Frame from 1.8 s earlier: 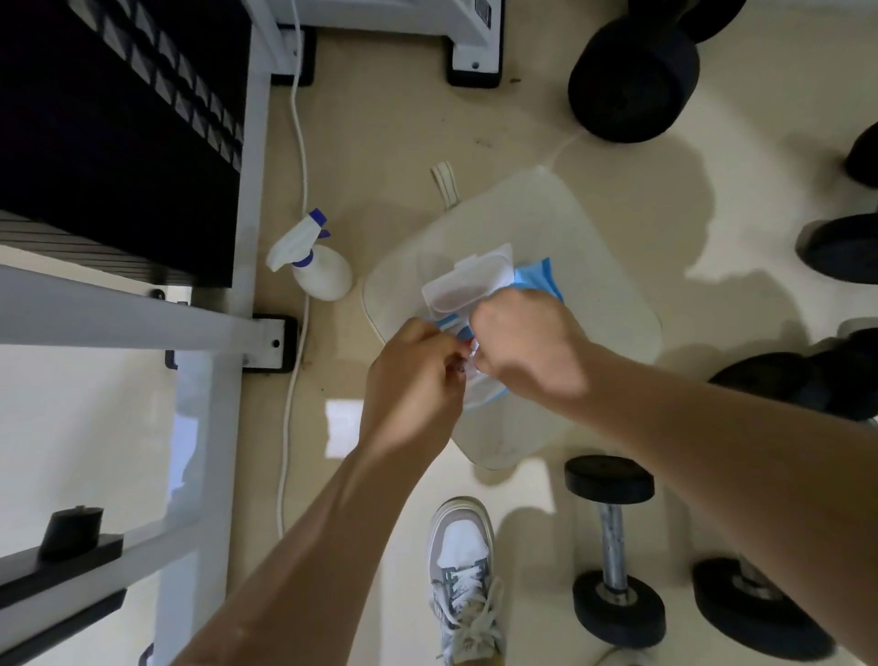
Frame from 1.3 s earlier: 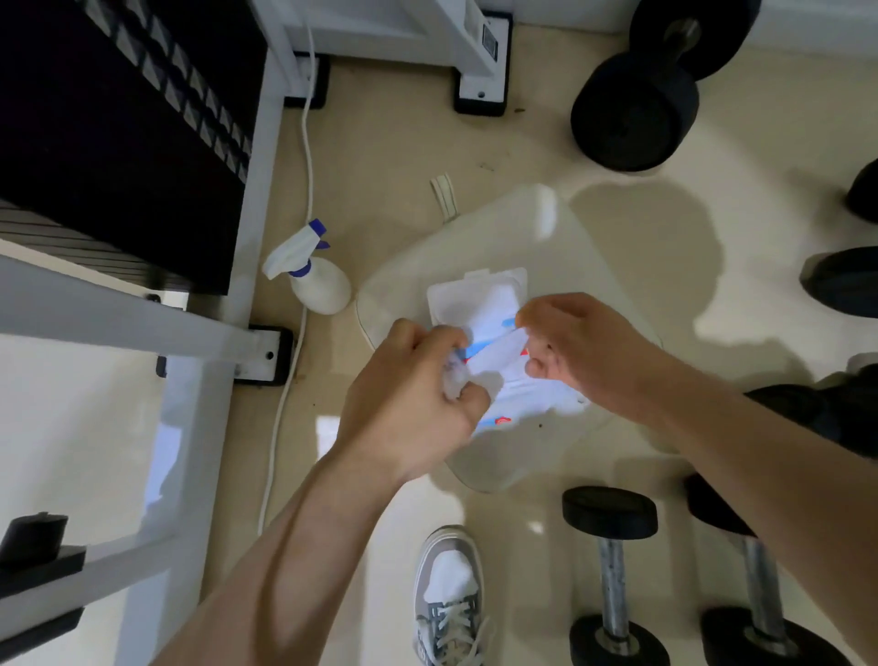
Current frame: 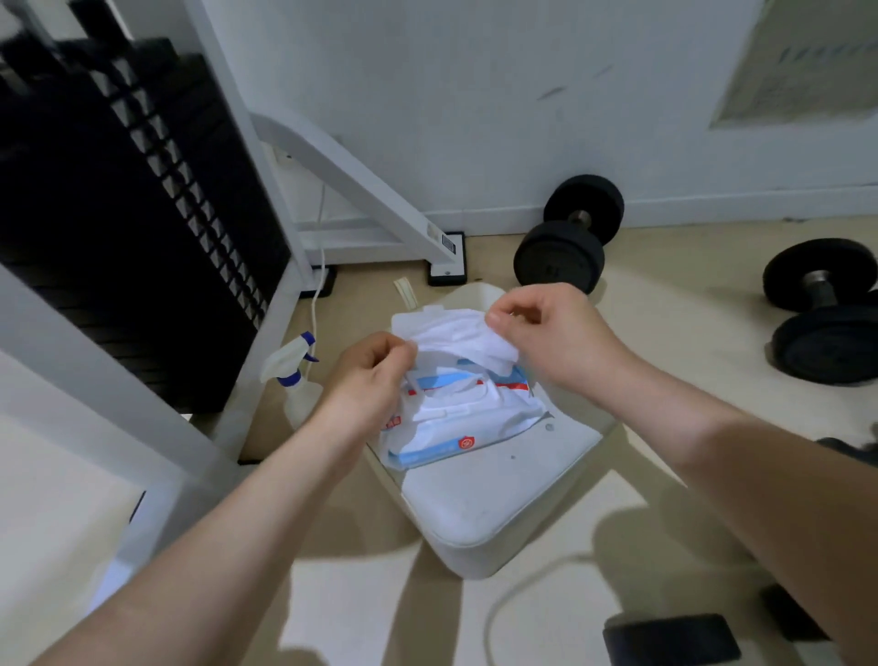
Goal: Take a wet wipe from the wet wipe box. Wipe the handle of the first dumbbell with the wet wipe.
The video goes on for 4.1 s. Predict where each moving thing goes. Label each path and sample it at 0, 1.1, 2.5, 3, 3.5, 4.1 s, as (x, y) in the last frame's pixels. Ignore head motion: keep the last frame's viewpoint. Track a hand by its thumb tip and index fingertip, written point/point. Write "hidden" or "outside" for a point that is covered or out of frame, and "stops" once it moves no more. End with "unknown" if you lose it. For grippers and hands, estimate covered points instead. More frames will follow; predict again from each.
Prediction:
blue and white wet wipe pack: (460, 409) (452, 386) (443, 400) stops
white wet wipe: (456, 339) (492, 416) hidden hidden hidden outside
left hand: (413, 345)/(415, 371) (454, 416)/(452, 432) unknown
right hand: (490, 313)/(494, 331) (513, 398)/(440, 381) unknown

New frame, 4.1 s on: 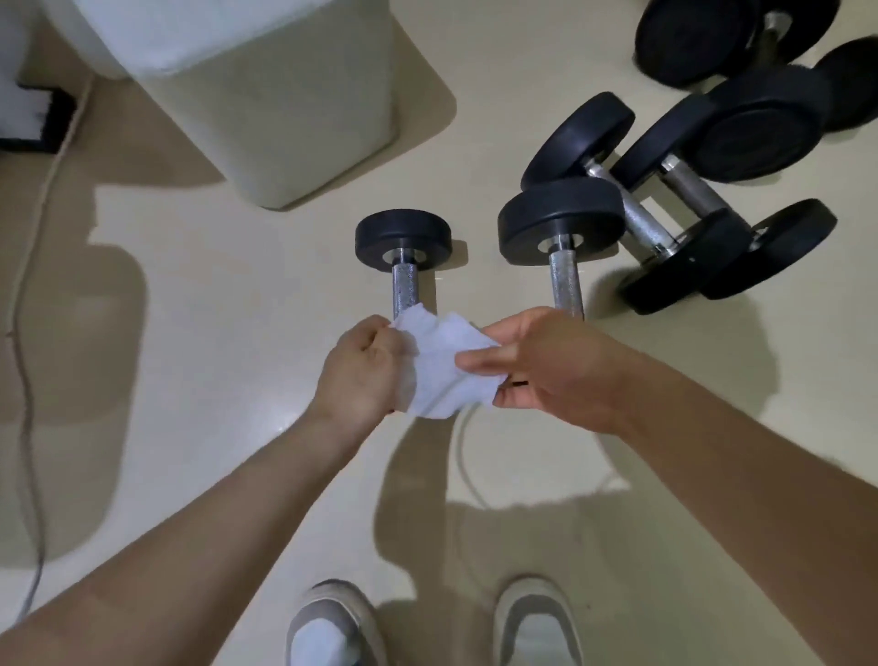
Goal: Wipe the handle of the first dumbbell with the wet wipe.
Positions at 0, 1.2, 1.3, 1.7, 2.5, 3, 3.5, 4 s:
white wet wipe: (442, 363) (403, 369) (381, 389) (323, 376) (295, 364) (301, 373) (313, 344) (325, 410)
small black dumbbell with chrome handle: (405, 291) (379, 370) (378, 371) (341, 372) (324, 350) (339, 355) (342, 363) (354, 363)
left hand: (393, 332)/(397, 355) (334, 472)/(354, 444) (324, 483)/(351, 453) (237, 447)/(288, 422) (275, 479)/(247, 377) (295, 465)/(268, 402) (336, 471)/(289, 449) (352, 490)/(346, 461)
right hand: (458, 355)/(445, 363) (396, 370)/(387, 380) (387, 380)/(366, 385) (316, 372)/(305, 377) (303, 366)/(297, 366) (322, 379)/(306, 380) (323, 346)/(310, 349) (340, 396)/(332, 410)

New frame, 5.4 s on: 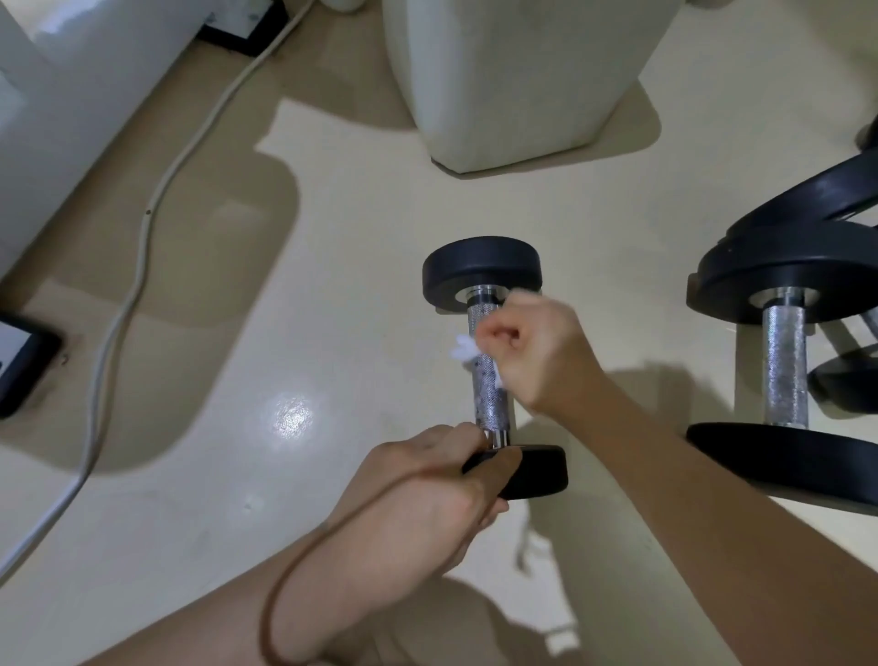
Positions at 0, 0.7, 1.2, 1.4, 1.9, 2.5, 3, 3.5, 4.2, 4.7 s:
white wet wipe: (471, 353) (450, 402) (443, 345) (433, 381) (409, 354) (366, 350) (370, 443) (352, 410) (336, 463) (339, 405)
small black dumbbell with chrome handle: (490, 373) (454, 372) (455, 374) (439, 371) (410, 372) (388, 400) (355, 402) (358, 408) (341, 434) (369, 432)
left hand: (497, 504)/(499, 482) (377, 521)/(421, 478) (457, 527)/(461, 464) (416, 513)/(453, 441) (451, 501)/(446, 443) (405, 535)/(414, 476) (400, 559)/(369, 504) (422, 536)/(379, 501) (401, 587)/(375, 542) (302, 326)/(260, 291)
right hand: (496, 341)/(487, 356) (455, 385)/(449, 391) (459, 335)/(451, 330) (442, 367)/(437, 362) (420, 343)/(417, 348) (392, 339)/(383, 355) (373, 420)/(363, 421) (366, 396)/(359, 404) (362, 434)/(352, 451) (356, 389)/(348, 393)

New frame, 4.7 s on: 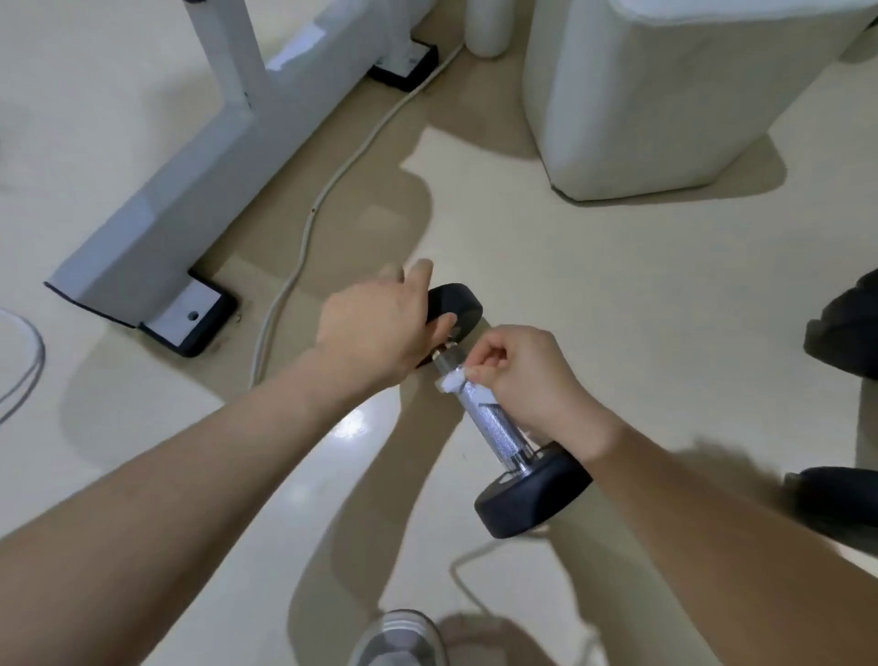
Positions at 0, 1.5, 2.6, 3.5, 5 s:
white wet wipe: (462, 384) (533, 414) hidden hidden (427, 388)
small black dumbbell with chrome handle: (487, 412) (529, 453) (442, 383) (414, 359) (417, 360)
left hand: (445, 311)/(413, 278) (483, 592)/(480, 532) (412, 447)/(417, 385) (391, 396)/(402, 351) (476, 471)/(470, 412)
right hand: (476, 374)/(473, 375) (554, 423)/(540, 417) (430, 425)/(417, 431) (408, 390)/(391, 394) (449, 384)/(441, 394)

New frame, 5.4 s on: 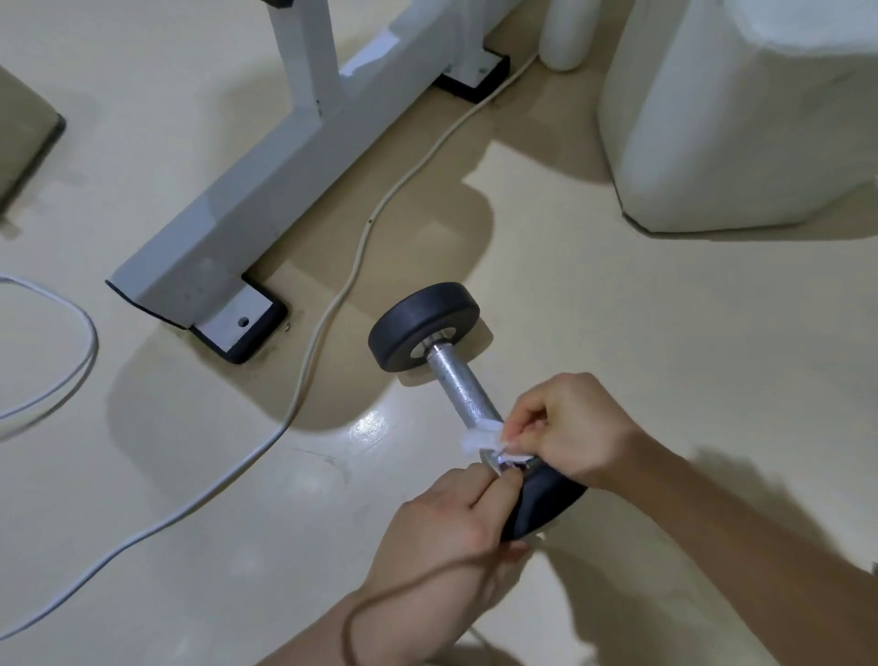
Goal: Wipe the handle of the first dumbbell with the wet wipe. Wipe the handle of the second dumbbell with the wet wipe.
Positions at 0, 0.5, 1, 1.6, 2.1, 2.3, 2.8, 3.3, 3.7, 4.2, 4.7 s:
white wet wipe: (490, 441) (440, 370) (453, 370) (457, 356) (482, 416) (480, 391) (542, 442) (603, 516) (667, 595) outside hidden
small black dumbbell with chrome handle: (471, 402) (476, 410) (472, 412) (482, 403) (488, 395) (493, 391) (493, 392) (500, 395) (570, 479) (585, 485) (585, 485)
left hand: (525, 549)/(518, 481) (528, 541)/(515, 489) (514, 552)/(507, 488) (532, 534)/(528, 458) (548, 534)/(551, 458) (557, 527)/(564, 454) (563, 532)/(573, 465) (551, 513)/(540, 465) (603, 660)/(614, 587) outside unknown
right hand: (509, 443)/(505, 447) (459, 377)/(455, 375) (472, 378)/(463, 380) (464, 362)/(449, 359) (472, 391)/(462, 395) (497, 390)/(492, 406) (543, 429)/(537, 434) (599, 512)/(557, 483) (665, 594)/(628, 603) outside unknown

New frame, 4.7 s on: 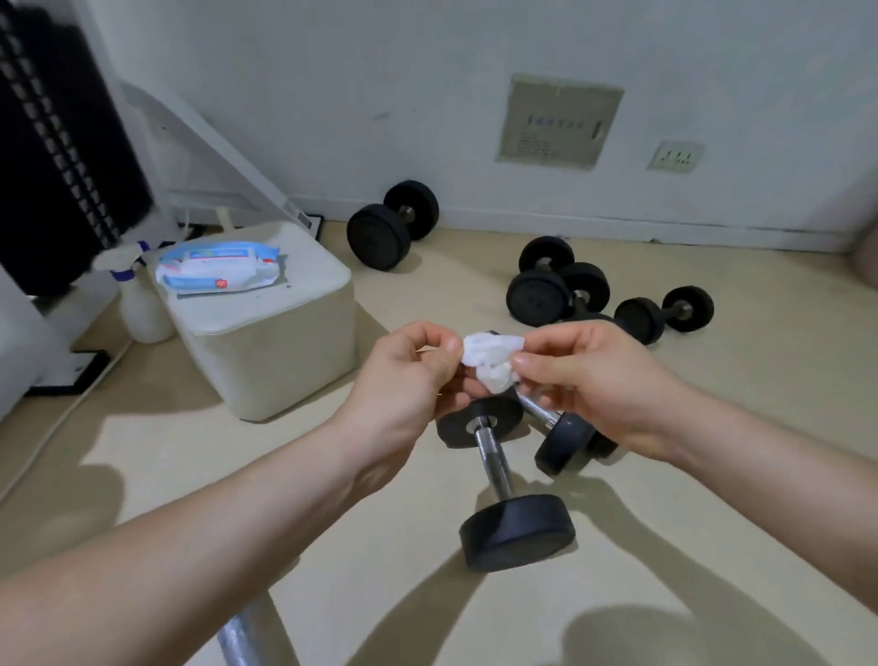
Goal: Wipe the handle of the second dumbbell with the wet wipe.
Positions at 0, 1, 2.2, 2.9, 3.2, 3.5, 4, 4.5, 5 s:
white wet wipe: (492, 358) (568, 461) (622, 497) (563, 524) (573, 580) (527, 529) (487, 528) (500, 533) (513, 537)
larger black dumbbell with chrome handle: (494, 461) (494, 461) (494, 461) (488, 462) (495, 515) (497, 553) (499, 556) (519, 540) (528, 545)
left hand: (460, 346)/(469, 353) (535, 448)/(537, 461) (589, 511)/(593, 499) (530, 515)/(527, 490) (534, 598)/(538, 558) (540, 643)/(536, 587) (576, 657)/(546, 585) (613, 657)/(583, 590) (618, 625)/(596, 582)
right hand: (514, 362)/(501, 361) (582, 435)/(581, 437) (623, 450)/(626, 459) (546, 549)/(552, 513) (566, 616)/(575, 582) (527, 521)/(523, 535) (499, 535)/(492, 542) (543, 570)/(541, 584) (537, 540)/(526, 551)

